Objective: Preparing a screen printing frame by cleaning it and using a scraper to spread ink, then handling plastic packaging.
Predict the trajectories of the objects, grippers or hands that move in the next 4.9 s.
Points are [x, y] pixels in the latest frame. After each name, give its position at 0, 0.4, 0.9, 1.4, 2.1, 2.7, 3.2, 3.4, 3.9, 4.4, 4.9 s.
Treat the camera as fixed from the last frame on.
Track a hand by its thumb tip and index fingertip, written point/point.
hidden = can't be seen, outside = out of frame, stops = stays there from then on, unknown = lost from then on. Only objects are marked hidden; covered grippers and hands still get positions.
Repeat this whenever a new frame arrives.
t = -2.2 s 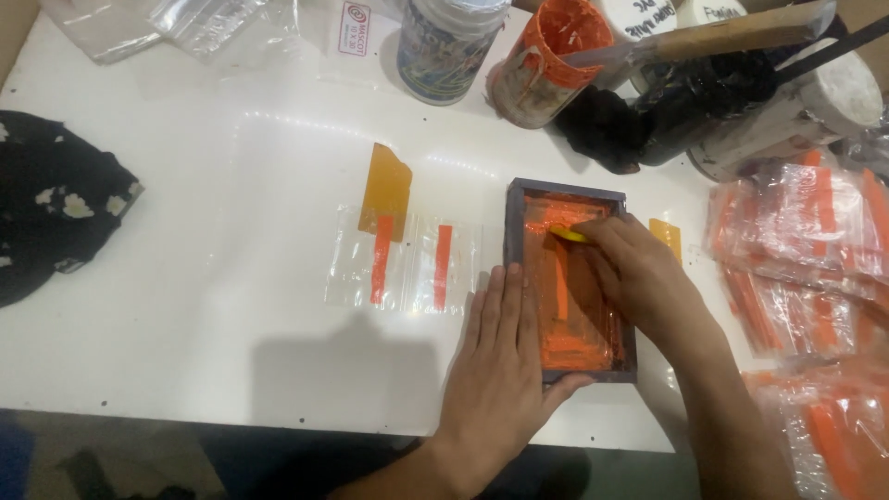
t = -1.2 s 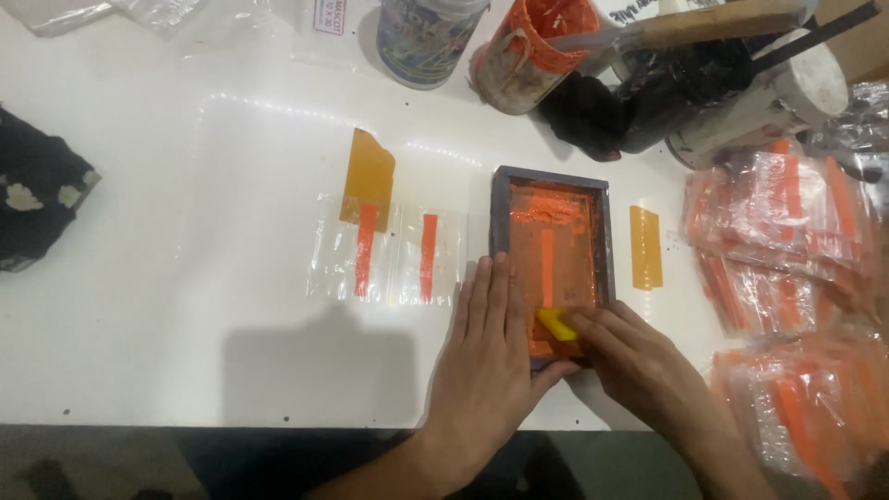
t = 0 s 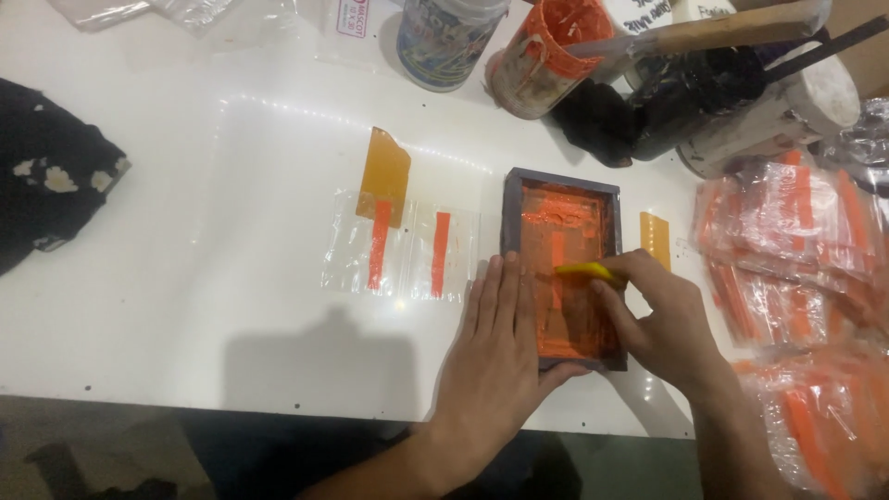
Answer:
dark screen printing frame with orange ink: [564, 269] [561, 268] [558, 268] [558, 267] [568, 272] [555, 283] [561, 286] [589, 287] [666, 305] [391, 302] [216, 243]
yellow scraper: [583, 271] [561, 236] [569, 311] [561, 342] [587, 193] [581, 195] [581, 195] [610, 192] [712, 212] [414, 187] [224, 125]
plastic bag strip with orange stripes: [453, 254] [453, 254] [453, 254] [453, 254] [453, 254] [453, 254] [459, 264] [467, 266] stops
left hand: [588, 370]/[528, 266] [585, 369]/[524, 264] [583, 372]/[524, 266] [577, 373]/[524, 269] [583, 374]/[526, 266] [492, 331]/[458, 257] [340, 301]/[341, 277] [340, 302]/[343, 279] [335, 309]/[338, 278] [350, 394]/[304, 330] [106, 323]/[93, 283]
right hand: [599, 290]/[593, 271] [579, 252]/[567, 233] [589, 322]/[563, 306] [578, 360]/[552, 333] [592, 200]/[586, 195] [606, 307]/[630, 278] [618, 317]/[625, 296] [637, 324]/[646, 300] [725, 356]/[739, 338] [463, 347]/[471, 316] [464, 338]/[476, 289]

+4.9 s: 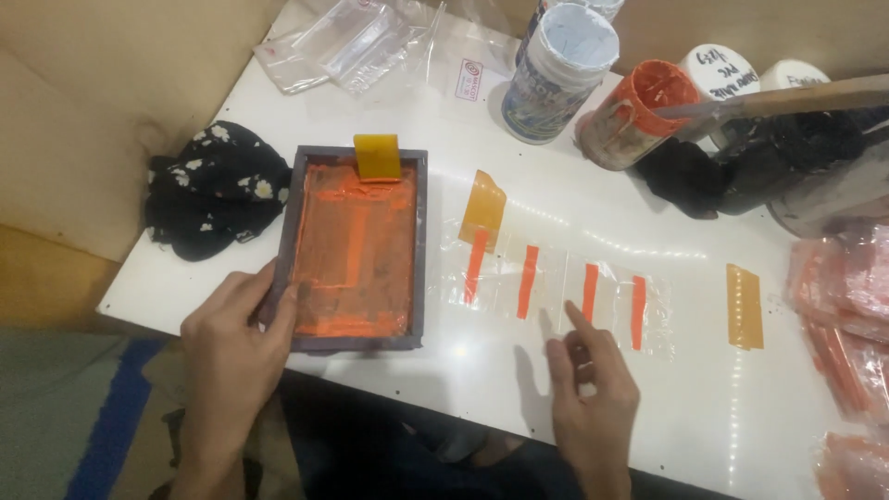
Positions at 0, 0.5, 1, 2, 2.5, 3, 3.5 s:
dark screen printing frame with orange ink: [353, 249] [358, 230] stops
yellow scraper: [378, 158] [397, 151] stops
plastic bag strip with orange stripes: [558, 289] [558, 289] [563, 289] [626, 261] [656, 291] [802, 409] outside
left hand: [290, 290]/[287, 260] [309, 264]/[294, 233] [429, 246]/[462, 218] [506, 250]/[507, 213] [534, 244]/[540, 242] [685, 321]/[688, 309] outside
right hand: [554, 347]/[568, 305] [694, 316]/[696, 291] [681, 289]/[680, 287] [760, 298]/[784, 272] [803, 309]/[818, 283] outside outside

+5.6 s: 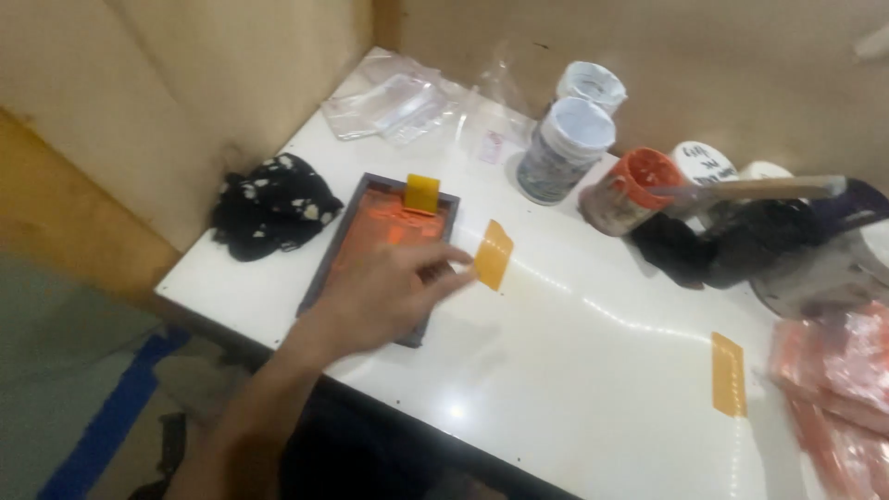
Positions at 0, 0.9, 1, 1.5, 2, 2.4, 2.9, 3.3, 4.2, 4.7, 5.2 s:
clear plastic bag strip: hidden [403, 106] [404, 107] [376, 25] [420, 64] [502, 225] [547, 332] [553, 343] [705, 296] [672, 297] [659, 305]
clear plastic bag strip: hidden [399, 104] [401, 105] [374, 23] [423, 62] [520, 226] [562, 338] [541, 359] [431, 156] [400, 98] [444, 104]
left hand: [468, 271]/[472, 261] [385, 100]/[379, 101] [385, 92]/[377, 94] outside/[334, 4] outside/[385, 8] [559, 117]/[528, 151] [662, 326]/[618, 299] [640, 341]/[619, 303] unknown
right hand: [852, 322]/[841, 292] [736, 321]/[693, 319] [729, 318]/[689, 319] [725, 318]/[690, 319] [710, 324]/[675, 312] [607, 339]/[639, 283] [651, 319]/[649, 307] [620, 335]/[616, 321] [788, 306]/[785, 302] [765, 303]/[761, 301] [748, 298]/[746, 300]

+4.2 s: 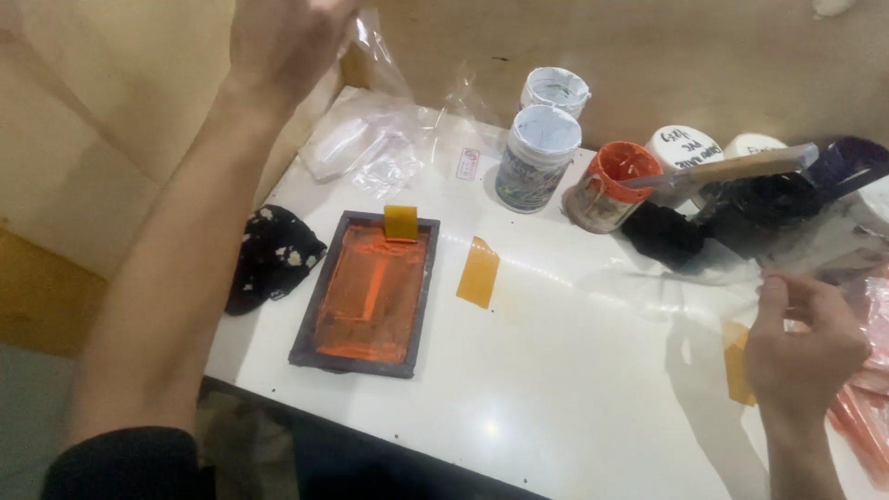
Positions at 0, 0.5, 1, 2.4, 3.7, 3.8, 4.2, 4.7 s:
clear plastic bag strip: [694, 282] [662, 286] [646, 297] [589, 321] [574, 322] stops
clear plastic bag strip: [394, 192] [364, 132] stops
right hand: [781, 281]/[777, 277] [756, 281]/[752, 279] [734, 280]/[731, 282] [667, 354]/[664, 341] [590, 342]/[581, 330] [591, 339]/[580, 324] [587, 351]/[577, 343] [613, 344]/[605, 330]

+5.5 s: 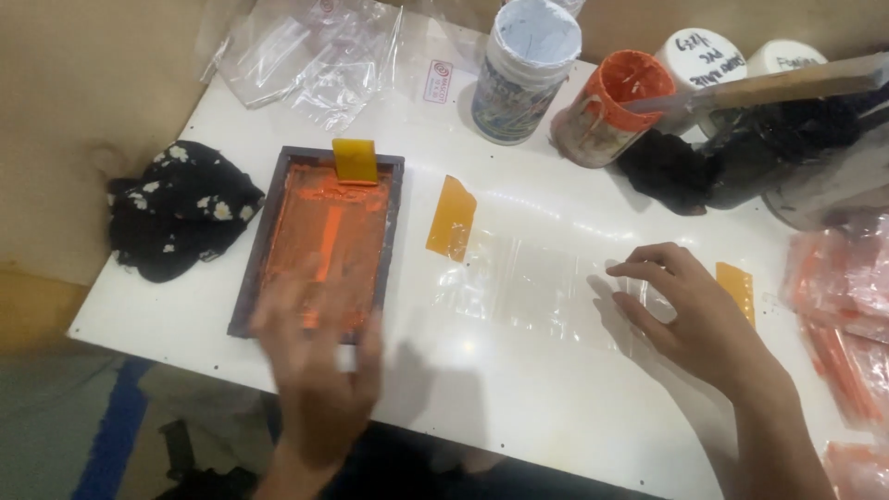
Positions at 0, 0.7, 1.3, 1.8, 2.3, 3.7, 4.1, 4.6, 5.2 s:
dark screen printing frame with orange ink: [321, 243] [330, 250] [330, 249] [364, 251] [476, 286] [468, 283] stops
yellow scraper: [356, 161] [356, 161] [344, 159] [385, 153] [504, 196] stops
clear plastic bag strip: [551, 289] [519, 305] stops
left hand: [374, 313]/[360, 288] [270, 297]/[260, 272] [265, 297]/[257, 277] [296, 300]/[291, 277] [405, 325]/[405, 305] [406, 325]/[398, 302] [407, 325]/[399, 300] [407, 325]/[400, 298] [409, 323]/[397, 292]
right hand: [618, 304]/[605, 276] [548, 332]/[528, 288] [525, 357]/[505, 289] [548, 342]/[533, 268] [553, 319]/[548, 288] [535, 314]/[533, 297] [537, 312]/[534, 290] [544, 304]/[543, 274] [564, 291]/[560, 263]

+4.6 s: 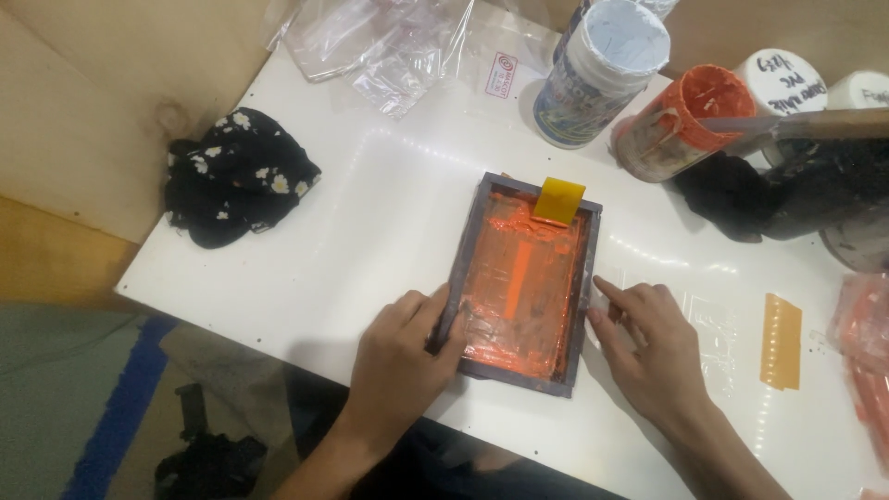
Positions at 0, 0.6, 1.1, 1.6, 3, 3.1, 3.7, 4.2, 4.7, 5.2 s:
yellow scraper: [558, 201] [558, 201] [558, 201] [562, 213] [531, 242] [527, 235] [524, 283] [499, 334] [521, 312] [499, 299]
left hand: [460, 320]/[455, 292] [462, 318]/[451, 285] [470, 319]/[450, 277] [521, 390]/[461, 251] stops
right hand: [595, 313]/[595, 283] [619, 303]/[616, 274] [615, 274]/[617, 234] [570, 225]/[577, 210] [551, 266]/[535, 240] [545, 259]/[534, 237] [538, 300]/[522, 278] [517, 363]/[503, 325] [535, 344]/[523, 308] [511, 328]/[502, 299]

